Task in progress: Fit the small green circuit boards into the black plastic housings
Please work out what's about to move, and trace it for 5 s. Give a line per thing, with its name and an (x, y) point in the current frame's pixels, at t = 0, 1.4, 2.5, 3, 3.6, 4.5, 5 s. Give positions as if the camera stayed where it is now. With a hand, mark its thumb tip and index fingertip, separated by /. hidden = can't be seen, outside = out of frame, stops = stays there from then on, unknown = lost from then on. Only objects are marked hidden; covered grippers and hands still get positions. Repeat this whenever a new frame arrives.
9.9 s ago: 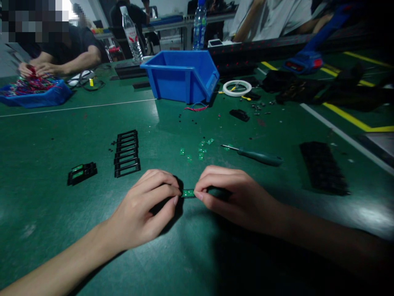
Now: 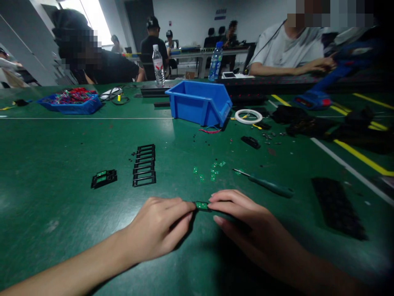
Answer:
small green circuit board: (202, 206) (201, 204) (203, 204) (205, 204) (208, 204) (209, 201) (213, 206)
black plastic housing: (202, 206) (201, 206) (202, 205) (202, 205) (205, 207) (205, 208) (191, 216)
left hand: (189, 218)/(199, 212) (190, 218)/(200, 209) (190, 219)/(200, 209) (190, 223)/(205, 208) (192, 230)/(214, 214) (192, 230)/(212, 216) (199, 232)/(192, 214)
right hand: (220, 221)/(205, 209) (220, 220)/(204, 211) (221, 222)/(205, 211) (221, 222)/(205, 210) (221, 219)/(209, 215) (222, 224)/(209, 208) (223, 217)/(212, 209)

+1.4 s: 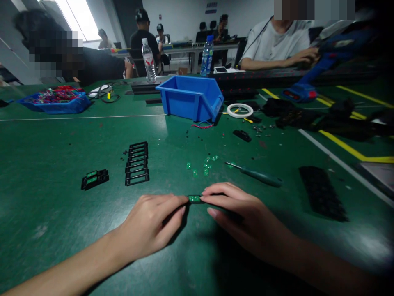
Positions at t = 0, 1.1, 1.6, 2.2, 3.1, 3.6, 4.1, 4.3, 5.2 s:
small green circuit board: (195, 198) (196, 199) (198, 198) (201, 198) (202, 195) (206, 200) (207, 201) (208, 200) (209, 203)
black plastic housing: (195, 200) (196, 199) (195, 199) (198, 201) (198, 202) (185, 211) (189, 204) stops
left hand: (184, 212)/(193, 203) (184, 213)/(193, 203) (184, 218)/(199, 202) (186, 225)/(207, 208) (186, 224)/(206, 209) (192, 226)/(186, 208) (182, 212)/(195, 203) (182, 211)/(195, 201) (183, 213)/(194, 199)
right hand: (213, 213)/(197, 205) (213, 215)/(198, 205) (214, 214)/(198, 204) (213, 212)/(202, 209) (214, 217)/(201, 202) (215, 209)/(205, 202) (216, 208)/(207, 202) (216, 205)/(207, 202) (216, 206)/(212, 204)

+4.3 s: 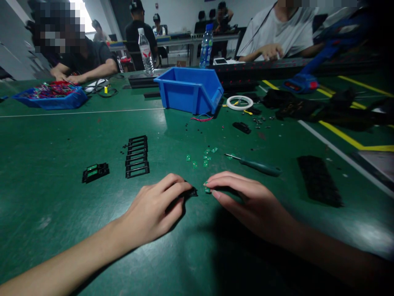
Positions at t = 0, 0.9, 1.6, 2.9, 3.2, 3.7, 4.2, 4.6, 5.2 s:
small green circuit board: (207, 189) (209, 192) (210, 195) (210, 195) (210, 195) (210, 195) (209, 194) (209, 199) (209, 200)
left hand: (182, 201)/(195, 190) (184, 202)/(194, 188) (184, 201)/(194, 188) (184, 201)/(194, 188) (182, 199)/(193, 186) (182, 213)/(196, 201) (189, 220)/(206, 202) (189, 218)/(207, 200) (188, 220)/(206, 206)
right hand: (216, 194)/(207, 190) (216, 195)/(212, 193) (215, 197)/(213, 196) (216, 196)/(208, 194) (216, 196)/(207, 195) (215, 197)/(209, 194) (214, 200)/(206, 195) (213, 204)/(204, 199) (213, 206)/(204, 202)

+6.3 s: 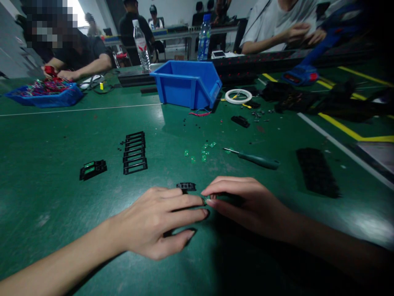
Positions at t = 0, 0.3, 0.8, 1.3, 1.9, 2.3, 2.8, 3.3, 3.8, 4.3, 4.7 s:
left hand: (191, 234)/(210, 216) (191, 238)/(210, 217) (191, 236)/(210, 216) (187, 215)/(205, 204) (188, 227)/(213, 212) (190, 226)/(211, 207) (188, 228)/(209, 212) (188, 229)/(208, 213) (189, 231)/(209, 215) (187, 229)/(208, 214) (187, 226)/(206, 211)
right hand: (211, 204)/(203, 202) (211, 206)/(201, 204) (211, 205)/(198, 201) (210, 207)/(199, 192) (212, 205)/(198, 181) (213, 206)/(198, 181) (212, 209)/(197, 182) (212, 209)/(197, 183) (211, 211)/(197, 187) (210, 212)/(198, 191) (210, 210)/(201, 201)

